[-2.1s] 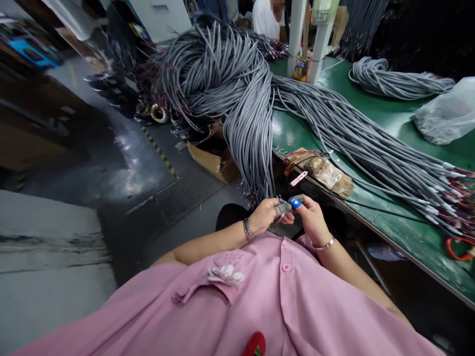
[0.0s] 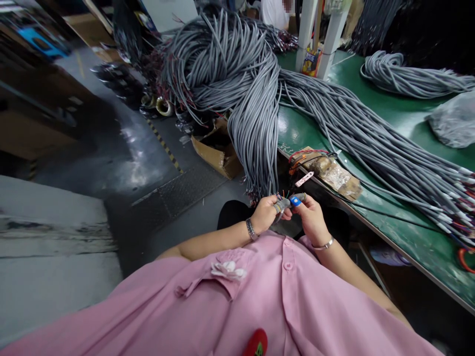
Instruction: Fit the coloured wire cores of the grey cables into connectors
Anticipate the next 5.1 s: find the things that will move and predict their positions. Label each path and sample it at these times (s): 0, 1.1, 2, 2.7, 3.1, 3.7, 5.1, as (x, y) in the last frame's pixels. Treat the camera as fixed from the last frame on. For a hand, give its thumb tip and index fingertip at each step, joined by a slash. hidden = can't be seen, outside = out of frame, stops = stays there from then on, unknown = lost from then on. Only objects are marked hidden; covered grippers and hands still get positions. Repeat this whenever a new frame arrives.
grey cable with coloured wire cores: (281, 209) (279, 208) (276, 201) (284, 193) stops
left hand: (289, 200)/(289, 208) (288, 199)/(286, 205) (285, 195)/(284, 200) (294, 194)/(292, 195) (296, 196)/(294, 197) (292, 194)/(291, 198) (293, 191)/(292, 195)
right hand: (294, 200)/(293, 201) (293, 201)/(293, 201) (314, 188)/(304, 191) (311, 175)/(305, 180) stops

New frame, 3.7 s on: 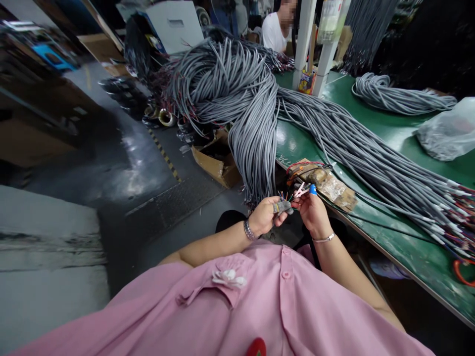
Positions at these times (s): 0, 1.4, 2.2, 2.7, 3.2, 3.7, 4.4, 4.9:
grey cable with coloured wire cores: (280, 209) (282, 207) (280, 207) (282, 208) (281, 215) (284, 223) (281, 209) (283, 210)
left hand: (289, 205)/(288, 209) (290, 202)/(290, 206) (287, 200)/(288, 206) (289, 201)/(290, 206) (289, 211)/(285, 217) (296, 225)/(291, 229) (290, 201)/(289, 205) (292, 202)/(291, 207)
right hand: (311, 187)/(300, 191) (310, 186)/(300, 192) (311, 187)/(301, 191) (309, 188)/(301, 190) (299, 202)/(295, 206) (293, 212)/(292, 213) (310, 186)/(299, 192) (313, 187)/(301, 193)

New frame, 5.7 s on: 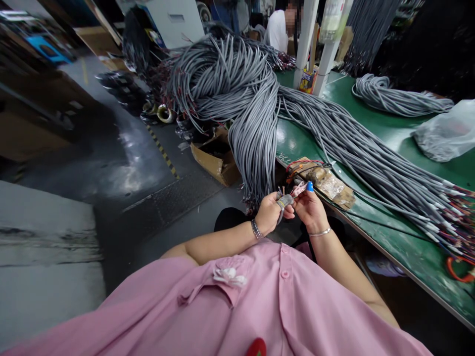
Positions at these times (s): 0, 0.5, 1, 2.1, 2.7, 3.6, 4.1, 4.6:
grey cable with coloured wire cores: (282, 206) (280, 208) (283, 201) (264, 208) (276, 156) hidden hidden hidden
left hand: (292, 196)/(289, 201) (290, 199)/(287, 204) (293, 195)/(288, 196) (266, 206)/(266, 207) (289, 151)/(290, 150) unknown
right hand: (307, 185)/(303, 189) (315, 185)/(303, 190) (312, 184)/(300, 189) (343, 190)/(339, 196) (346, 172)/(352, 162) (353, 169)/(351, 167) stops

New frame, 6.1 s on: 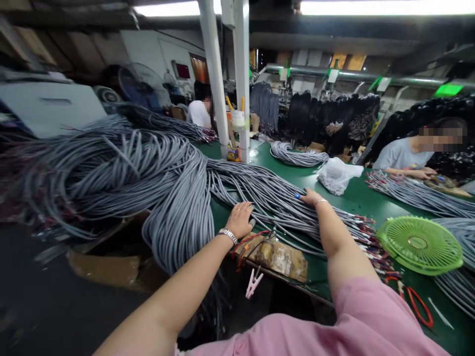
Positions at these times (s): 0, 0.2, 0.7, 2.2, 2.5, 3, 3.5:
bunch of grey cables: hidden hidden hidden (215, 303) (249, 296) (247, 304) (248, 310)
left hand: (252, 220)/(254, 208) (252, 220)/(255, 208) (253, 220)/(255, 207) (225, 272)/(237, 279) (250, 281)/(255, 275) (250, 294)/(257, 295) (247, 297)/(255, 296)
right hand: (299, 196)/(306, 188) (298, 197)/(305, 194) (298, 197)/(300, 195) (229, 330)/(230, 305) (273, 242)/(276, 238) (268, 213)/(266, 205) (275, 210)/(274, 207)

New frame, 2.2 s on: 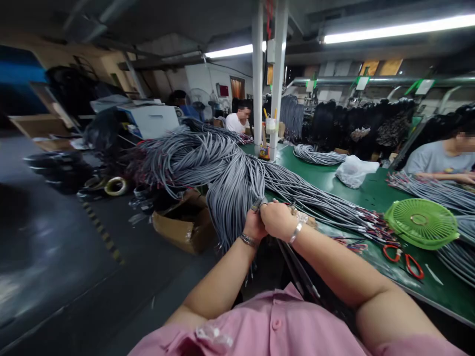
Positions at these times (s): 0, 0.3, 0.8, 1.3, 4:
bunch of grey cables: (261, 213) (278, 218) (277, 219) (277, 222) (251, 245)
left hand: (266, 202)/(272, 205) (279, 211)/(282, 208) (279, 215)/(283, 215) (277, 216)/(282, 216) (233, 242)/(229, 235)
right hand: (269, 222)/(269, 215) (293, 193)/(295, 194) (290, 189)/(289, 184) (295, 186)/(295, 185) (251, 252)/(251, 245)

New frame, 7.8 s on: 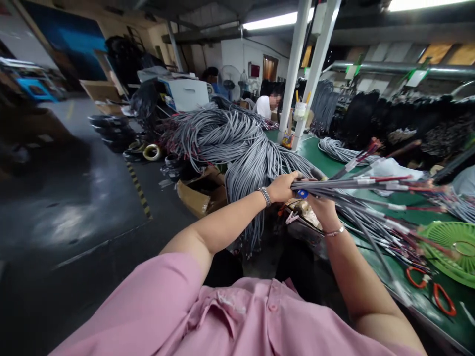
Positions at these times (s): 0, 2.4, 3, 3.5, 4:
bunch of grey cables: (298, 185) (242, 222) (263, 231) (256, 234) (240, 230)
left hand: (300, 193)/(303, 182) (252, 226)/(250, 222) (279, 234)/(278, 232) (258, 237)/(261, 222) (240, 224)/(241, 222)
right hand: (300, 189)/(303, 179) (269, 245)/(269, 258) (260, 249)/(264, 258) (263, 243)/(264, 248) (262, 228)/(256, 223)

